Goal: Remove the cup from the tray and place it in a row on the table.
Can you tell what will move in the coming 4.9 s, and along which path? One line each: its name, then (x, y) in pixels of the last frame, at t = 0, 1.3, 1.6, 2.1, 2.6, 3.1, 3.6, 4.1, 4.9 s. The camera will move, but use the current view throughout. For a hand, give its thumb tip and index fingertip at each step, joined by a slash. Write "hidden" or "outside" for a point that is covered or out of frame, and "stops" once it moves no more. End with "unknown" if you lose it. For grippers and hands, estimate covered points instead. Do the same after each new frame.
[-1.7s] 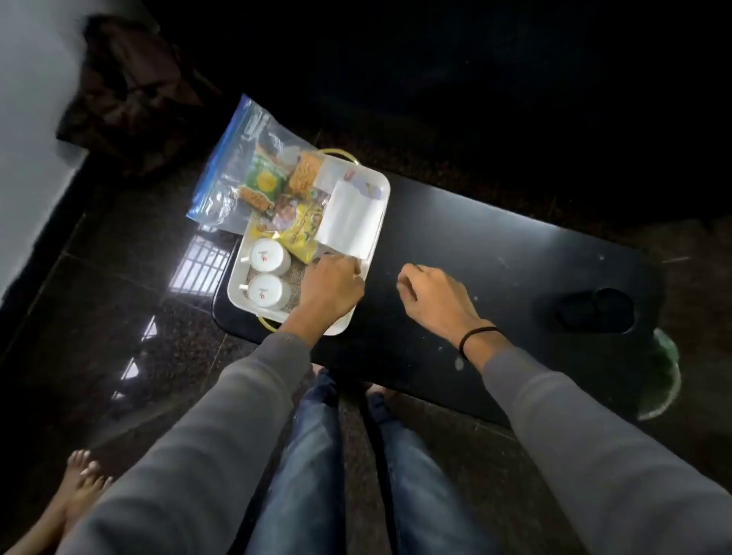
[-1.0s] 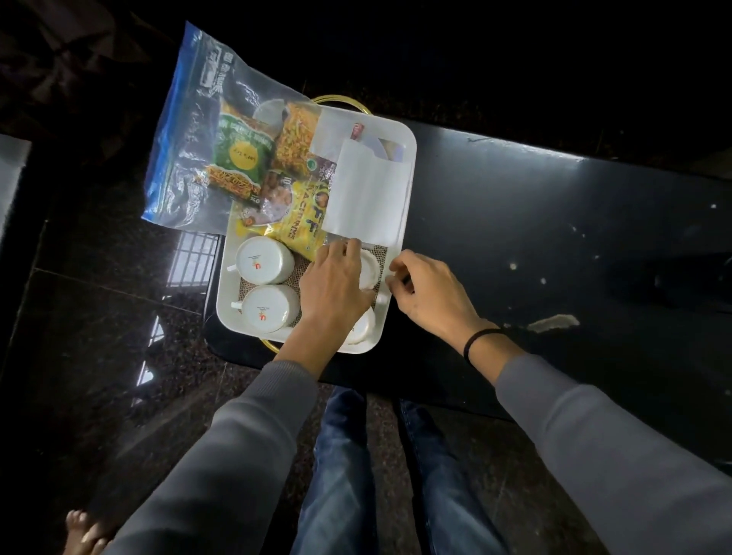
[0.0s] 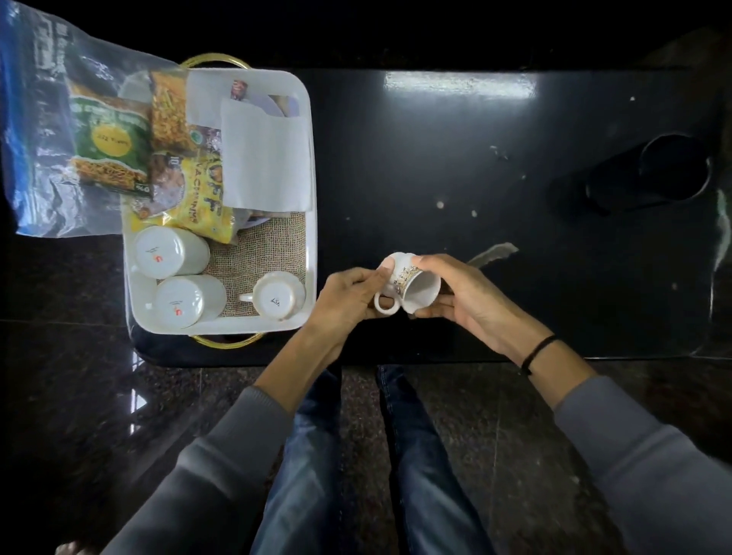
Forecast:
small white patterned teacup: (411, 285) (403, 298) stops
small white patterned teacup: (278, 295) (277, 294) (281, 295) (264, 281) (397, 239) (533, 296) (510, 305) (512, 301) (487, 307)
left hand: (392, 265)/(394, 292) (326, 278)/(317, 261) (310, 310)/(276, 263) (295, 293)/(266, 258) (391, 236)/(393, 225) (478, 283)/(486, 261) (472, 292)/(484, 276) (466, 286)/(479, 270) (214, 282)/(207, 260)
right hand: (413, 260)/(403, 267) (354, 246)/(366, 263) (305, 280)/(297, 277) (299, 259)/(290, 258) (410, 221)/(399, 215) (507, 306)/(527, 273) (488, 322)/(508, 287) (476, 304)/(499, 271) (223, 278)/(220, 247)

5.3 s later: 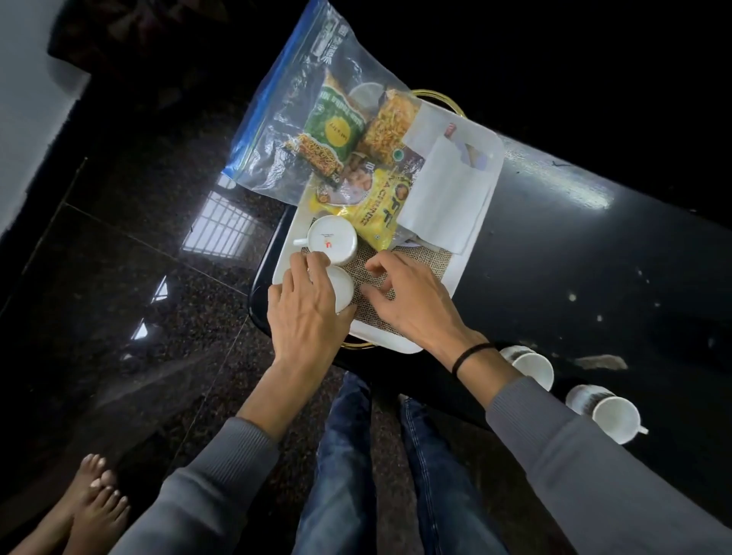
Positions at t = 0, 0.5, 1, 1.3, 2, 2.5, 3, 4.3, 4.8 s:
white mug with red logo: (334, 288) (350, 295) (472, 282) (533, 296) (551, 315) (553, 316) (563, 313) stops
white mug with red logo: (332, 239) (332, 239) (332, 239) (332, 239) (332, 239) (332, 239) (332, 239) (405, 254) (600, 295)
left hand: (353, 305)/(320, 265) (379, 306)/(329, 243) (492, 266)/(449, 226) (547, 250)/(513, 274) (522, 296)/(528, 299) (524, 297)/(530, 302) (522, 276)/(522, 274) (422, 251)/(396, 223) (620, 293)/(601, 273)
right hand: (362, 283)/(367, 267) (379, 284)/(380, 272) (499, 267)/(481, 256) (551, 282)/(532, 282) (562, 288)/(543, 302) (574, 289)/(566, 312) (557, 264)/(562, 285) (440, 234)/(436, 244) (660, 292)/(638, 280)

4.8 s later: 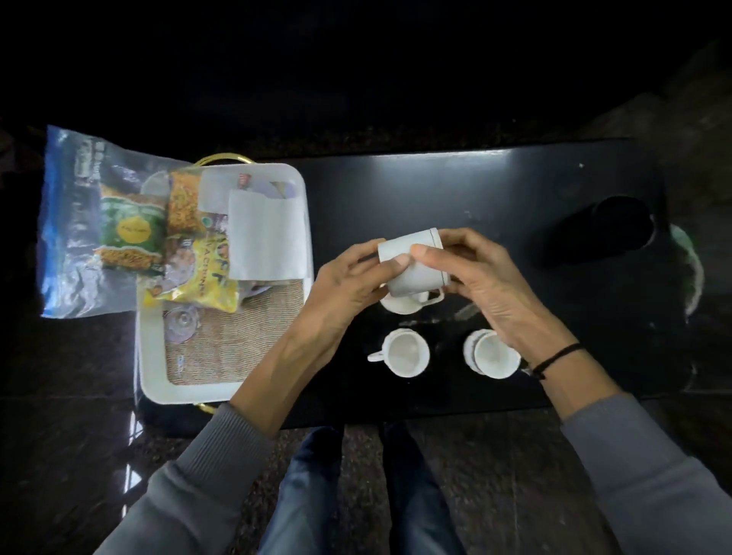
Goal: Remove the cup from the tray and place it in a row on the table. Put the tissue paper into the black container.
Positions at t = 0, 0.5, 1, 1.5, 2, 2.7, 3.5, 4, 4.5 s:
white mug with red logo: (413, 262) (499, 278) (492, 287) (490, 295) (497, 287) stops
white tissue paper: (267, 236) (267, 236) (267, 236) (267, 236) (267, 236) (267, 236) (272, 233) (237, 234) (275, 237)
left hand: (402, 260)/(396, 246) (453, 278)/(456, 273) (457, 283)/(459, 277) (456, 289)/(457, 283) (369, 238)/(374, 230) (232, 243)/(190, 207) (262, 221)/(245, 230) (218, 216)/(219, 214) (246, 230)/(250, 227)
right hand: (420, 247)/(426, 238) (479, 289)/(513, 247) (474, 310)/(501, 257) (470, 300)/(498, 263) (378, 237)/(388, 204) (249, 254)/(259, 237) (259, 226)/(261, 211) (243, 236)/(241, 209) (274, 221)/(278, 214)

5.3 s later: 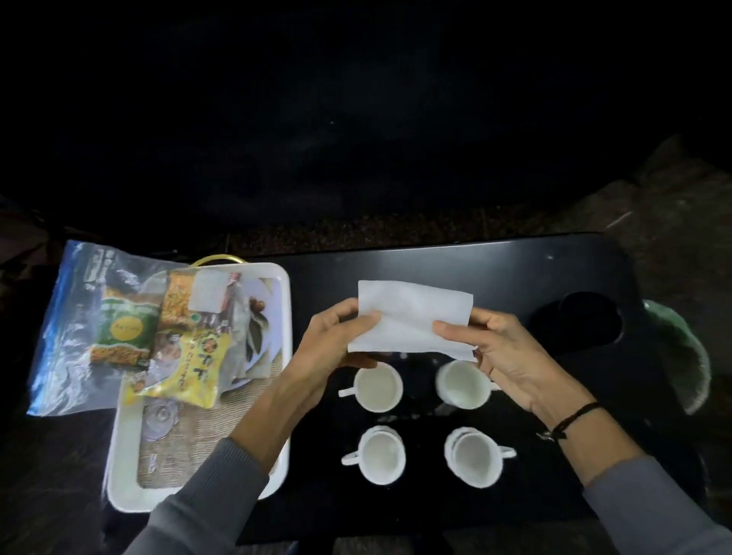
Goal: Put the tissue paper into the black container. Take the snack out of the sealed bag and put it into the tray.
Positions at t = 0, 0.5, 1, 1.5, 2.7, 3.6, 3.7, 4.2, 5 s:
white tissue paper: (413, 319) (585, 308) (610, 323) (585, 318) (588, 315) (609, 316) stops
clear zip bag with blue seal: (129, 328) (129, 328) (129, 328) (129, 328) (129, 328) (129, 328) (129, 328) (156, 317) (187, 337)
yellow soya chunks packet: (185, 365) (185, 365) (185, 365) (185, 365) (185, 365) (185, 365) (185, 365) (185, 365) (186, 394)
left hand: (378, 314)/(385, 306) (484, 312)/(498, 311) (531, 321)/(543, 321) (553, 328)/(566, 327) (603, 346)/(594, 314) (385, 331)/(386, 324) (340, 340)/(342, 332) (120, 345)/(117, 322) (61, 350)/(74, 365)
right hand: (436, 327)/(429, 309) (630, 323)/(634, 309) (679, 319)/(691, 336) (645, 306)/(652, 314) (638, 308)/(663, 294) (387, 332)/(391, 322) (344, 338)/(347, 328) (159, 340)/(164, 332) (110, 357)/(120, 356)

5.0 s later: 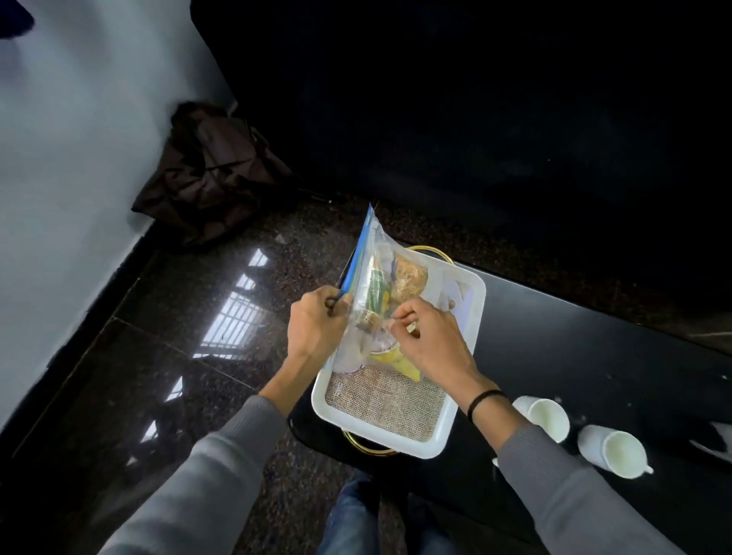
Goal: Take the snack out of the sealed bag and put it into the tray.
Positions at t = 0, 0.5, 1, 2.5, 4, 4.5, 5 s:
clear zip bag with blue seal: (375, 300) (413, 335) (418, 331) (431, 359) hidden (452, 370) (418, 349)
yellow soya chunks packet: (392, 355) (432, 408) (451, 402) (449, 381) hidden (416, 332) (438, 321)
green snack packet: (374, 293) hidden hidden hidden hidden (390, 376) (374, 362)
left hand: (346, 291)/(347, 305) (418, 370)/(429, 371) (441, 345)/(438, 348) (300, 302)/(309, 320) unknown
right hand: (392, 317)/(395, 318) (417, 355)/(419, 368) (442, 350)/(428, 368) (502, 329)/(455, 318) unknown

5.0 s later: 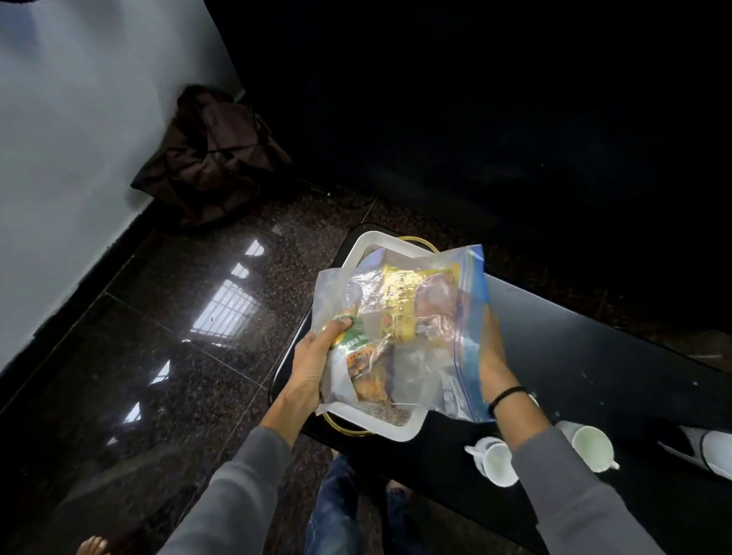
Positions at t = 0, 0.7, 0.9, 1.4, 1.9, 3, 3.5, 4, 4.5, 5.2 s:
clear zip bag with blue seal: (400, 338) (343, 328) (328, 330) (334, 337) (356, 333) (391, 360) (400, 368) (342, 333) (328, 339) (347, 345)
yellow soya chunks packet: (417, 303) (467, 297) (446, 291) (420, 290) (414, 283) stops
green snack packet: (356, 343) (286, 339) (276, 342) (280, 348) (305, 340) (354, 335) (386, 323) (447, 307) (450, 324) (397, 326)
left hand: (353, 327)/(352, 332) (282, 324)/(297, 322) (271, 327)/(288, 326) (275, 334)/(291, 334) (301, 324)/(316, 324) (313, 322)/(325, 345) (347, 322)/(351, 345) (283, 323)/(296, 334) (262, 331)/(279, 339) (281, 328)/(297, 340)
right hand: (465, 303)/(455, 318) (484, 299)/(479, 301) (459, 296)/(458, 293) (427, 306)/(428, 310) (434, 304)/(439, 302) (370, 330)/(368, 331) (384, 328)/(393, 333) (461, 308)/(458, 311) (457, 325)/(459, 323) (421, 325)/(425, 320)

